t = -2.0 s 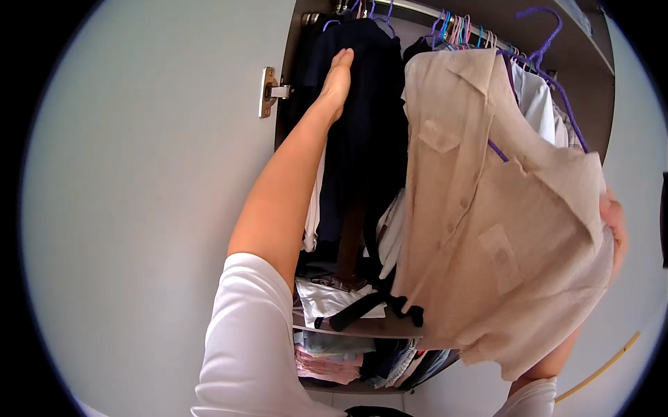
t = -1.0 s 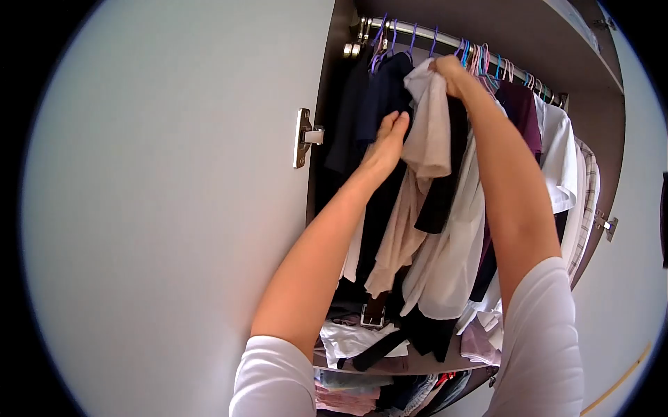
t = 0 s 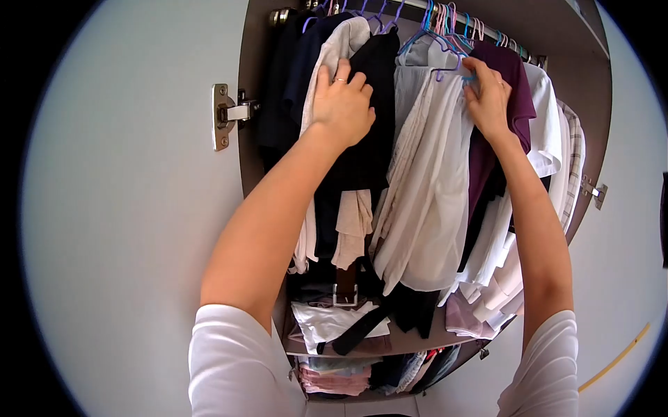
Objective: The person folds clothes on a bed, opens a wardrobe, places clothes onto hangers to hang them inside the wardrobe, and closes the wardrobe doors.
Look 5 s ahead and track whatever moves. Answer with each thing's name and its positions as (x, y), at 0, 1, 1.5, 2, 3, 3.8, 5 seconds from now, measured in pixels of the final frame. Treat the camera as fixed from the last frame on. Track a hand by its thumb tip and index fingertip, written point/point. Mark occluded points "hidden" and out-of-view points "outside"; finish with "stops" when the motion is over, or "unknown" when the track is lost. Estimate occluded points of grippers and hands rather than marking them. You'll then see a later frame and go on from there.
beige shirt on purple hanger: (339, 136) (348, 89) (393, 101) (353, 92) (372, 229) stops
gold metal hanger: hidden hidden hidden hidden hidden (309, 0) (327, 9)
navy hanging garment: (305, 73) (305, 73) (305, 73) (305, 73) (351, 130) (378, 158) (367, 174)
black short-sleeved top: (371, 136) (365, 152) (408, 160) (360, 171) (399, 186) stops
sheer white blouse: (428, 193) (432, 184) (430, 197) (390, 193) (414, 234) stops
left hand: (373, 108)/(361, 93) (389, 104)/(395, 86) (465, 125)/(469, 110) (411, 111)/(407, 94) (339, 78)/(287, 68) (403, 128)/(368, 85) (384, 123)/(356, 91)
right hand: (469, 87)/(468, 61) (479, 104)/(470, 73) (486, 100)/(484, 68) (489, 107)/(482, 91) (465, 76)/(464, 48) (335, 8)/(349, 13) outside/(333, 6)

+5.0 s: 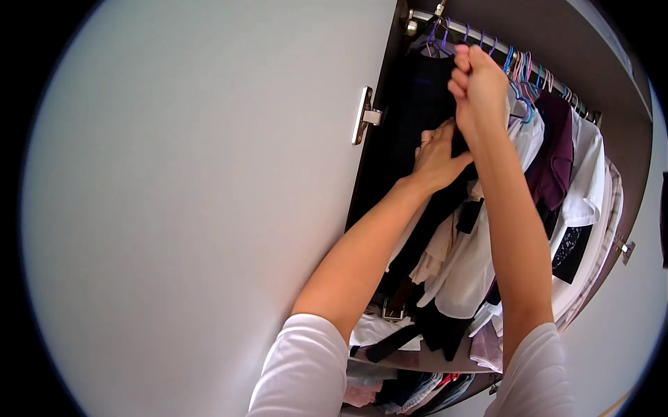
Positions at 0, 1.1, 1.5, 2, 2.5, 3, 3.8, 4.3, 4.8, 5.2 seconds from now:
gold metal hanger: (455, 52) outside hidden hidden hidden hidden hidden hidden hidden hidden
navy hanging garment: (444, 198) (429, 244) (429, 244) hidden hidden hidden hidden hidden hidden hidden
left hand: (471, 157)/(450, 123) outside outside unknown
right hand: (472, 47)/(457, 49) outside unknown

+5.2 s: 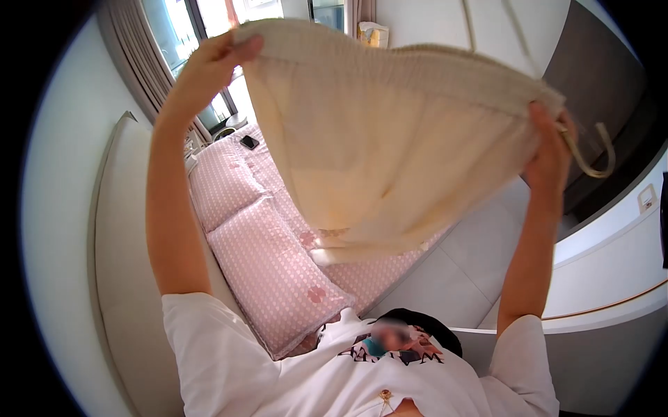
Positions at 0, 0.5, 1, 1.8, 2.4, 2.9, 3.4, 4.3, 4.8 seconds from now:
gold metal hanger: (548, 99) (462, 120) (421, 158) (400, 184) (377, 225) (357, 268) (377, 241) (391, 149) (404, 146)
cream trousers: (386, 141) (380, 196) (385, 210) (389, 232) (398, 224) (396, 245) (405, 237) (395, 146) (414, 139)
left hand: (260, 45)/(253, 59) (320, 115)/(319, 120) (411, 178)/(390, 154) (386, 175)/(390, 168) (384, 192)/(377, 192) (389, 203)/(384, 202) (371, 256)/(377, 258) (362, 163)/(362, 133) unknown
right hand: (537, 104)/(533, 100) (447, 126)/(450, 128) (409, 160)/(405, 157) (414, 204)/(418, 207) (394, 260)/(384, 245) (397, 238)/(395, 219) (420, 228)/(420, 221) (480, 22)/(463, 13) unknown

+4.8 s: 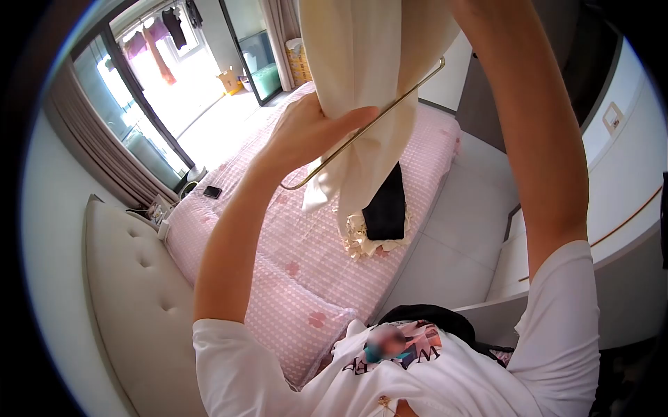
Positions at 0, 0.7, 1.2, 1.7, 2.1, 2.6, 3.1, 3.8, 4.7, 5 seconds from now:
gold metal hanger: (340, 160) (355, 149) (344, 145) (335, 140) (320, 82) (374, 55) (352, 73) (460, 219) (559, 310) (554, 358)
cream trousers: (352, 150) (389, 132) (380, 133) (393, 118) (385, 169) (350, 146) (361, 186) (431, 254) (486, 308) (496, 354)

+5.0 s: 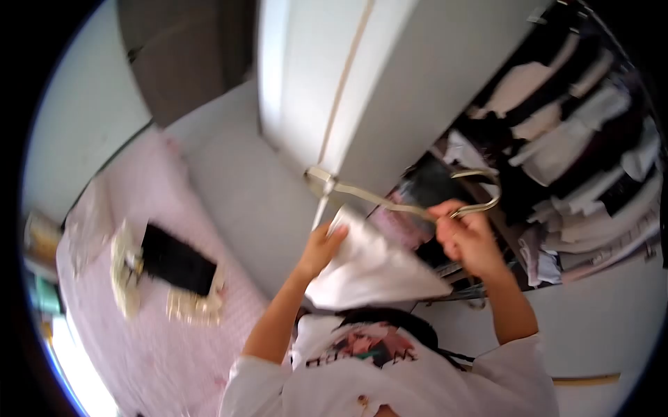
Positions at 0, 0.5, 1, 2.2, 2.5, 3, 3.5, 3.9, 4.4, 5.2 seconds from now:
gold metal hanger: (423, 217) (540, 222) (574, 181) (604, 52) (595, 32) (585, 12) (575, 11) (581, 13) hidden hidden
cream trousers: (371, 266) (493, 254) (545, 202) (570, 94) (564, 81) (554, 68) (544, 67) (542, 57) (533, 81) (533, 81)
plain white wardrobe door: (438, 83) (438, 83) (438, 83) (438, 83) (438, 83) (438, 83) (438, 83) (438, 83) (419, 27) (458, 86)
left hand: (345, 228)/(347, 233) (460, 183)/(461, 195) (521, 131)/(520, 142) (549, 34)/(563, 56) (556, 35)/(563, 53) (550, 51)/(544, 53) (518, 65)/(510, 66) (517, 96)/(508, 82) (401, 91)/(375, 67) (446, 217)/(454, 197)
right hand: (443, 214)/(433, 212) (547, 227)/(536, 211) (574, 266)/(565, 248) unknown

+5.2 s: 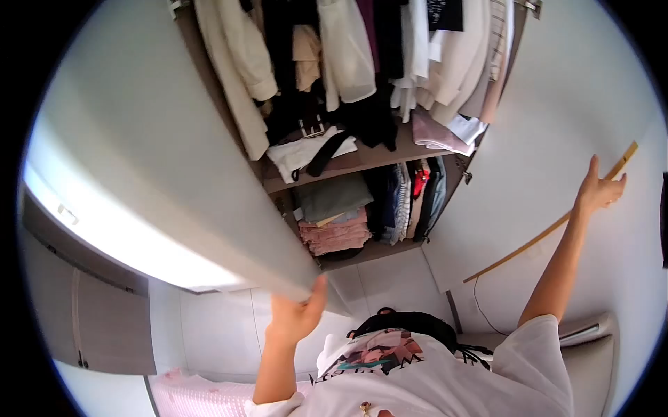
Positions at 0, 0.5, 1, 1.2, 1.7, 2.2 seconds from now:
plain white wardrobe door: (193, 177) (327, 93) (317, 94) (318, 92) (309, 88) (302, 94)
white wardrobe door with gold handle: (548, 146) (555, 152) (522, 126) (483, 86) (461, 78) (452, 66)
left hand: (319, 284)/(303, 265) (406, 170)/(380, 129) (398, 140)/(383, 107) (389, 138)/(381, 107) (381, 126)/(378, 100) (376, 117)/(374, 93)
right hand: (595, 155)/(623, 177) (602, 176)/(598, 182) (528, 159)/(529, 163) (446, 113)/(454, 118) (405, 90)/(412, 95) (395, 87)/(403, 88)

